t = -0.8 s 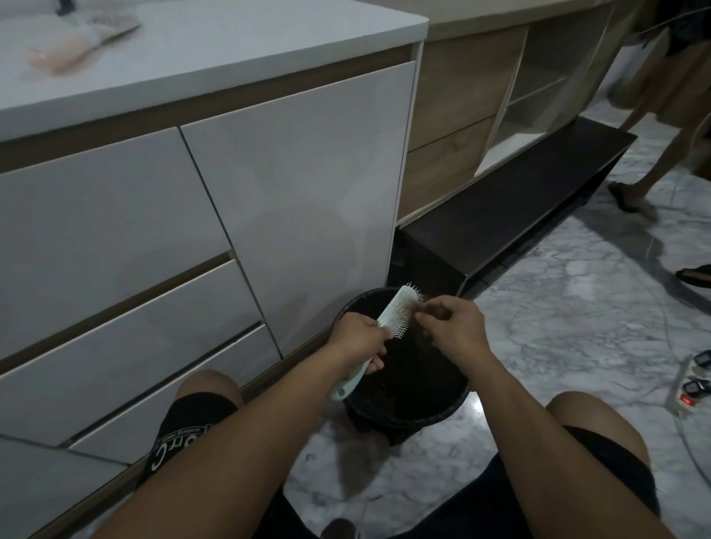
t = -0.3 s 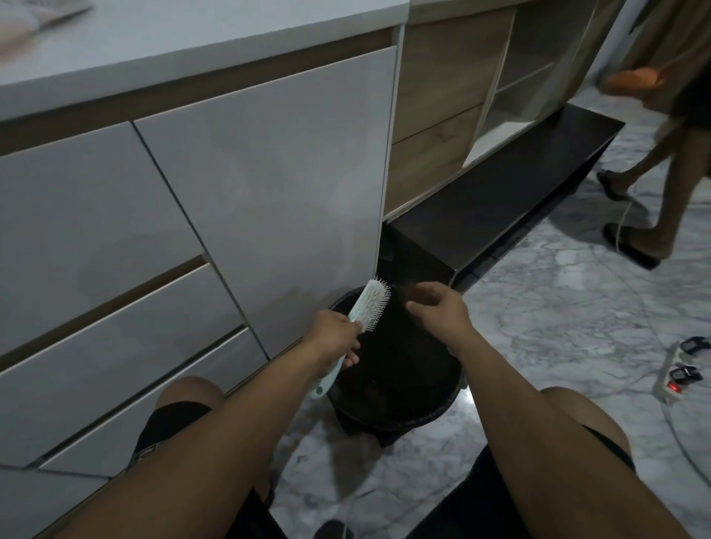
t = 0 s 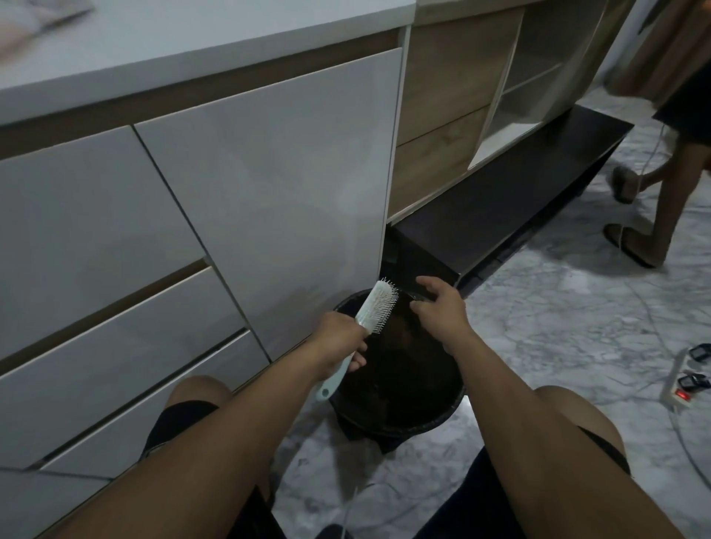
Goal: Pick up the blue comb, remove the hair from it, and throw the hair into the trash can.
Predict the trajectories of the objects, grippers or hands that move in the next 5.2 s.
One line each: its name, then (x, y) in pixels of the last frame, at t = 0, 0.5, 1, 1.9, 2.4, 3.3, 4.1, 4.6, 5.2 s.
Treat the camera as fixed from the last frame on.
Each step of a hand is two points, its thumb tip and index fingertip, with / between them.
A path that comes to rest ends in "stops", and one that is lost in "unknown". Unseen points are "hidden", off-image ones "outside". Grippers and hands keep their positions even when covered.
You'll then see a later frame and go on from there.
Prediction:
light blue hairbrush: (364, 326) (377, 328) (379, 324) (373, 325) (376, 332) (367, 340) (363, 339) (372, 344) (377, 349)
left hand: (364, 332)/(362, 337) (373, 334)/(378, 333) (375, 346)/(389, 319) (369, 344)/(377, 316) (369, 352)/(381, 327) (353, 352)/(370, 351) (359, 342)/(371, 341) (369, 347)/(379, 344) (373, 353)/(390, 340)
right hand: (411, 303)/(416, 278) (396, 288)/(400, 290) (389, 311)/(390, 315) (390, 313)/(388, 311) (408, 299)/(405, 285) (407, 301)/(407, 284) (390, 316)/(386, 312) (401, 297)/(398, 305) (416, 296)/(415, 303)

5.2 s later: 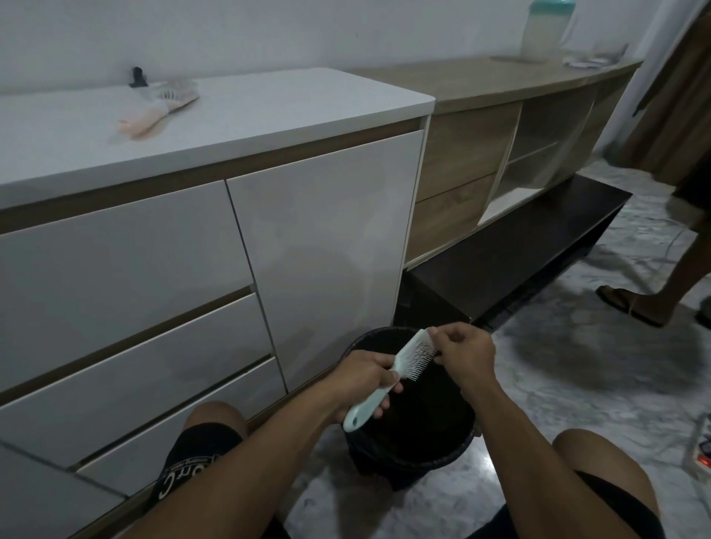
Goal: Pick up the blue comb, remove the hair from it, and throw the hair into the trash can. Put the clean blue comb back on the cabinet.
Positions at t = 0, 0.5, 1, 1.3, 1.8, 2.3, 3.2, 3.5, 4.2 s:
light blue hairbrush: (396, 372) (394, 366) (391, 370) (380, 361) (392, 362) (383, 352) (324, 181) (258, 110) (234, 101)
left hand: (393, 375)/(407, 366) (392, 368)/(404, 358) (388, 372)/(400, 362) (376, 368)/(388, 352) (390, 374)/(402, 353) (379, 359)/(380, 346) (312, 201)/(307, 196) (235, 121)/(233, 111) (221, 112)/(221, 116)
right hand: (431, 329)/(430, 334) (435, 332)/(437, 334) (454, 329)/(453, 335) (451, 327)/(453, 325) (445, 332)/(446, 334) (434, 333)/(446, 318) (371, 154)/(383, 143) (291, 92)/(293, 71) (256, 94)/(259, 75)

